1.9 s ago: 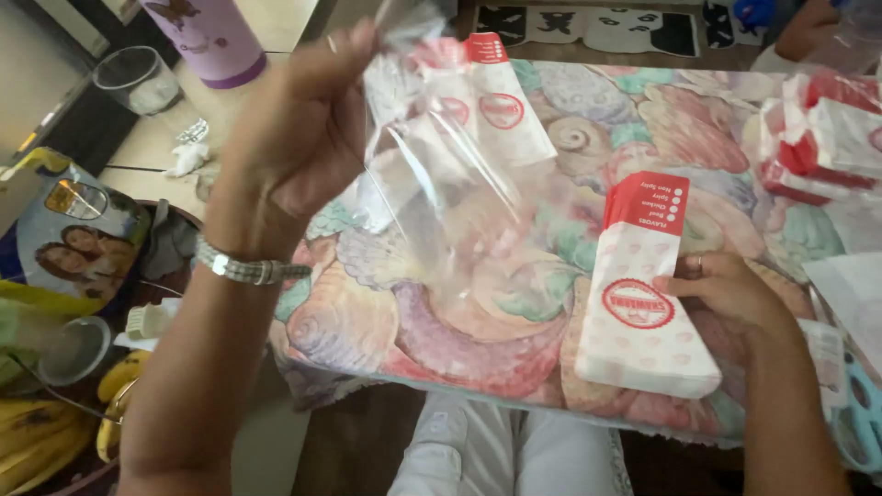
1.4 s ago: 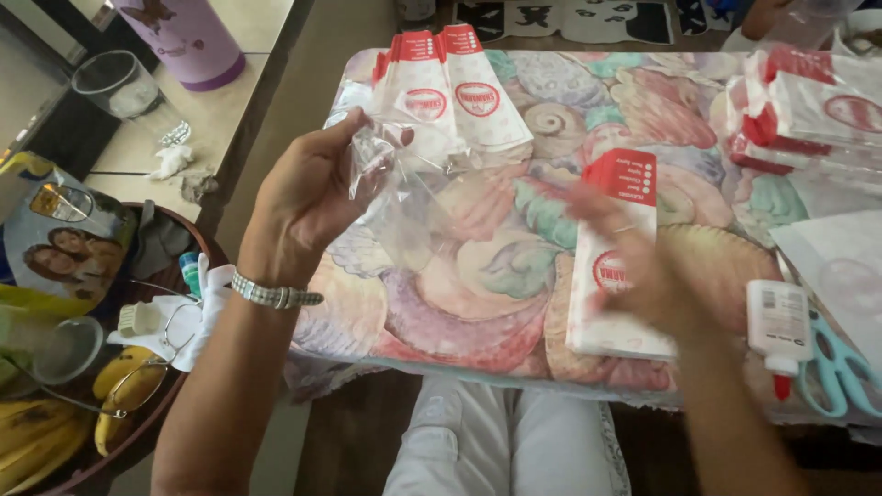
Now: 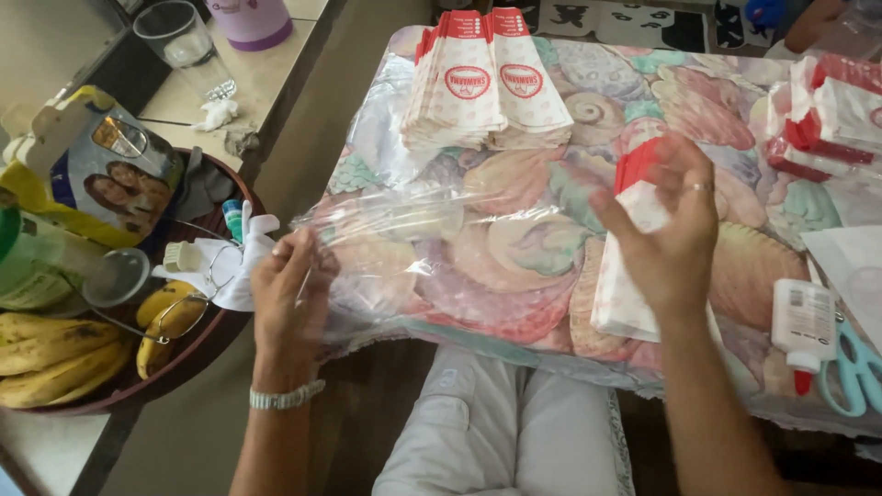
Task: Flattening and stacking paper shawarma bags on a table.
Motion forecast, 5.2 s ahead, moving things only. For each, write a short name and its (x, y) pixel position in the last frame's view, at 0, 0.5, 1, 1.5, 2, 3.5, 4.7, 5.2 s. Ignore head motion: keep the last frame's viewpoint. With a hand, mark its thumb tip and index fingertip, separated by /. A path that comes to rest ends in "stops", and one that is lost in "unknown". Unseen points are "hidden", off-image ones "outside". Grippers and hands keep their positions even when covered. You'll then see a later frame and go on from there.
clear plastic bag: (420, 252) (483, 279) (365, 157) (461, 187) (498, 202) stops
stack of red and white paper shawarma bags: (641, 248) (641, 248) (641, 248) (651, 242) (674, 229) (708, 203) (735, 221) (683, 243)
left hand: (308, 236)/(316, 247) (451, 299)/(433, 289) (245, 176)/(262, 155) (483, 235)/(519, 230) (592, 187)/(574, 152) (749, 297)/(674, 123) (663, 274)/(627, 164) (635, 268)/(629, 219)
right hand: (597, 192)/(667, 141) (516, 289)/(523, 292) (697, 214)/(710, 218) (642, 235)/(663, 228) (658, 238)/(686, 187) (630, 242)/(652, 223) (681, 224)/(715, 228) (634, 287)/(643, 261)

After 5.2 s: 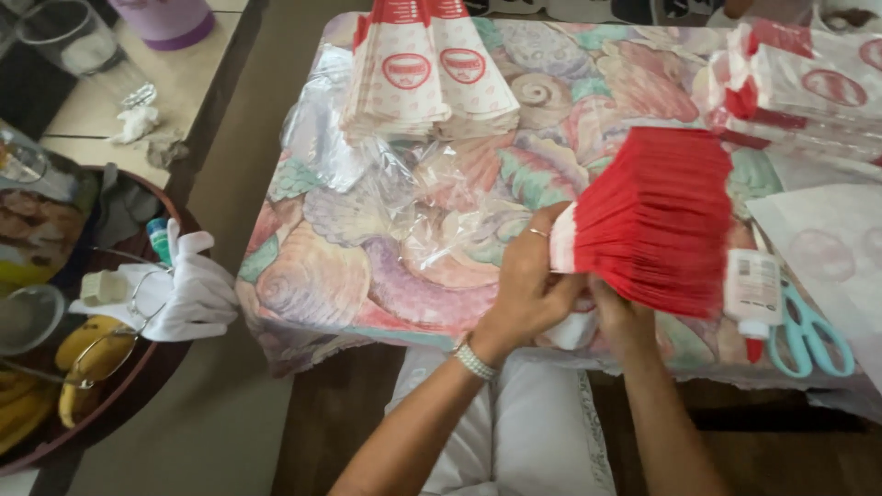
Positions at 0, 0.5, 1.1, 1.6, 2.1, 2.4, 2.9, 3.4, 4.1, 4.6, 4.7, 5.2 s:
clear plastic bag: (441, 204) (441, 204) (441, 204) (428, 184) (442, 196) (452, 204) (469, 218) (487, 253) (455, 248) (440, 244) (437, 244) (514, 241)
stack of red and white paper shawarma bags: (627, 234) (639, 250) (599, 334) (632, 366) (557, 340) (557, 359) (587, 355) (620, 315) (543, 275) (525, 324) (526, 327) (561, 367)
left hand: (585, 260)/(575, 210) (606, 285)/(600, 233) (562, 330)/(552, 312) (446, 229)/(452, 220) (459, 209)/(469, 205) (461, 220)/(532, 216) (423, 243)/(448, 231) (564, 287)/(531, 317) (525, 272)/(517, 260) (502, 254)/(497, 242) (505, 254)/(500, 247) (581, 318)/(572, 286)
right hand: (590, 275)/(597, 248) (640, 256)/(655, 237) (605, 325)/(606, 302) (633, 350)/(626, 329) (553, 327)/(543, 298) (553, 339)/(538, 303) (590, 343)/(578, 297) (624, 310)/(630, 271) (577, 358)/(573, 323) (577, 390)/(567, 356) (578, 390)/(569, 354) (578, 356)/(587, 326)

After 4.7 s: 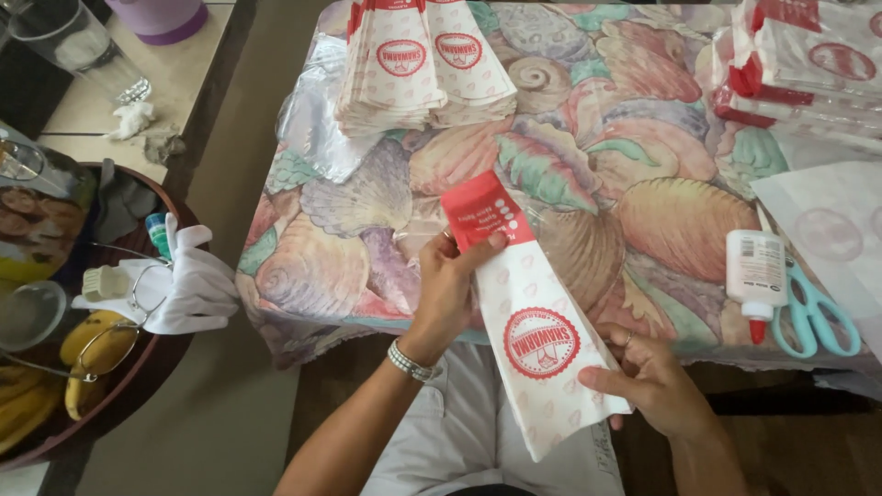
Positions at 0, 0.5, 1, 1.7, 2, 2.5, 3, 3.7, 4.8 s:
clear plastic bag: (436, 231) (512, 226) (497, 250) (524, 189) (499, 183) (521, 167) (538, 164) (535, 164) (509, 163)
stack of red and white paper shawarma bags: (528, 314) (562, 353) (576, 298) (543, 265) (532, 260) (563, 256) (609, 256) (591, 262) (570, 272)
left hand: (505, 240)/(500, 234) (581, 303)/(572, 271) (536, 328)/(492, 334) (508, 273)/(508, 251) (451, 272)/(471, 231) (501, 227)/(490, 174) (486, 224)/(540, 141) (487, 251)/(582, 206) (478, 254)/(505, 164)
right hand: (581, 377)/(572, 341) (581, 342)/(589, 312) (641, 319)/(739, 253) (584, 298)/(586, 270) (592, 296)/(592, 263) (583, 279)/(597, 258) (628, 277)/(634, 235) (609, 290)/(587, 231) (596, 296)/(601, 235)

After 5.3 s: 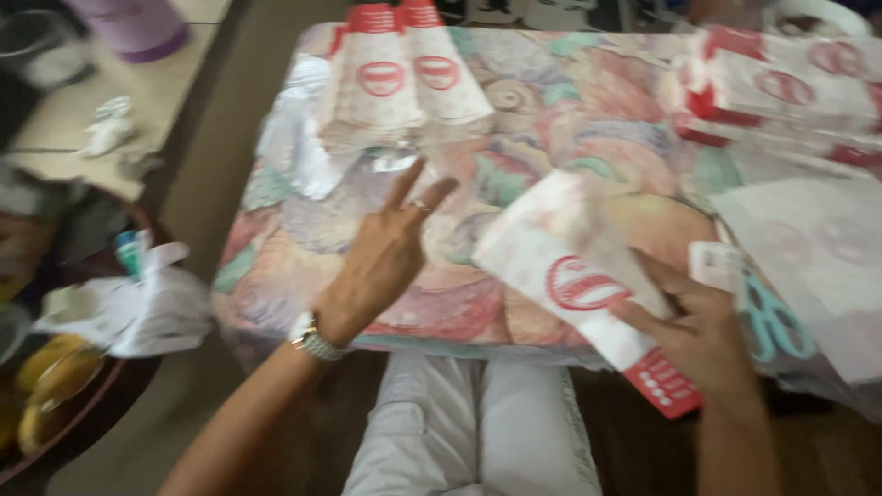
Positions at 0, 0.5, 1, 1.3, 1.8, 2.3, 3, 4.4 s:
clear plastic bag: (430, 172) (458, 181) (519, 177) (470, 209) (428, 203) (414, 202) (419, 173) (511, 176)
stack of red and white paper shawarma bags: (586, 287) (613, 288) (583, 274) (557, 283) (535, 279) (532, 285) (609, 271) (539, 295)
left hand: (403, 235)/(452, 182) (410, 192)/(461, 179) (460, 270)/(519, 155) (486, 300)/(493, 185) (456, 278)/(476, 199) (411, 284)/(482, 207) (415, 187)/(437, 190) (506, 260)/(565, 235)
right hand: (620, 310)/(632, 257) (644, 316)/(658, 262) (601, 297)/(608, 242) (575, 305)/(573, 252) (548, 301)/(540, 254) (568, 299)/(540, 281) (615, 284)/(630, 236) (537, 278)/(554, 177)

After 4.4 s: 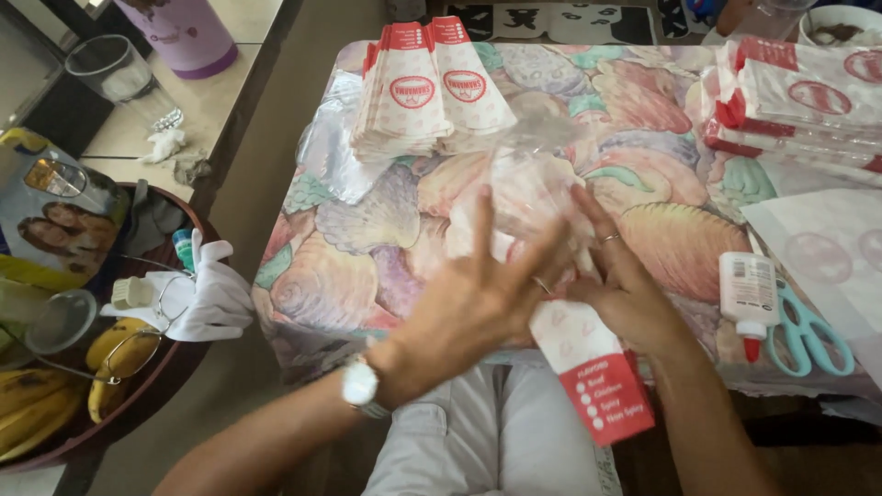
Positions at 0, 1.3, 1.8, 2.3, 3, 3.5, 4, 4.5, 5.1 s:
clear plastic bag: (531, 186) (524, 175) (581, 198) (581, 238) (497, 253) (496, 263) (507, 252) (509, 246) (563, 197)
stack of red and white paper shawarma bags: (558, 303) (555, 232) (576, 222) (577, 245) (503, 257) (504, 263) (514, 256) (513, 253) (561, 213)
left hand: (525, 267)/(583, 243) (539, 238)/(510, 173) (552, 239)/(517, 244) (549, 282)/(535, 247) (519, 303)/(500, 285) (455, 235)/(449, 217) (471, 198)/(465, 197) (588, 306)/(593, 195) (634, 209)/(617, 194)
right hand: (556, 286)/(575, 188) (552, 273)/(560, 225) (570, 250)/(565, 282) (535, 278)/(536, 254) (587, 288)/(578, 246) (554, 317)/(582, 241) (564, 294)/(592, 236) (632, 260)/(635, 254) (661, 168)/(665, 102)

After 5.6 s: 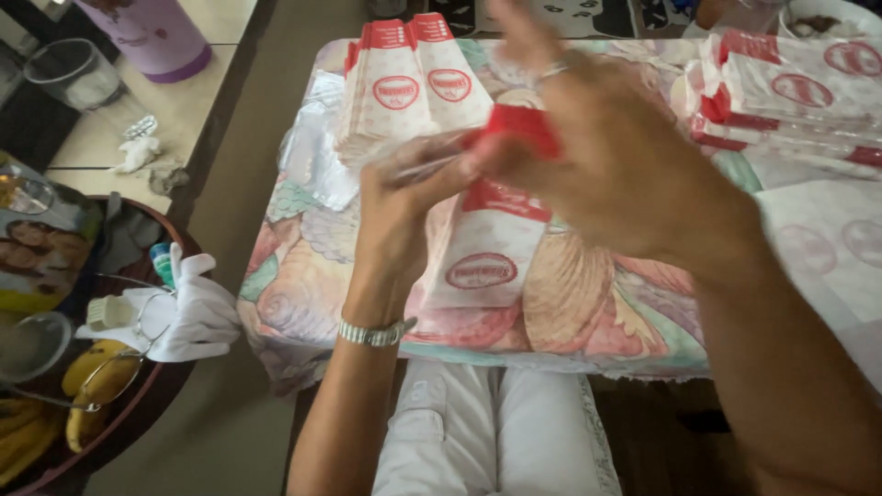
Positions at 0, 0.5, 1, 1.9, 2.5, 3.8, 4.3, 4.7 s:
clear plastic bag: (475, 220) (420, 235) (434, 249) (507, 255) (507, 262) stops
stack of red and white paper shawarma bags: (489, 220) (452, 224) (453, 260) (510, 262) (511, 268) stops
left hand: (479, 165)/(474, 137) (437, 228)/(429, 165) (460, 211)/(459, 193) (459, 222)/(389, 116) (430, 238)/(418, 222) (413, 241)/(380, 177) (442, 245)/(435, 227) (443, 239)/(438, 220)
right hand: (486, 160)/outside (435, 327)/(485, 110) (440, 266)/(422, 131) (626, 223)/(617, 234) (612, 258)/(606, 268) (609, 270)/(626, 275) (626, 270)/(632, 269) (583, 326)/(602, 252)

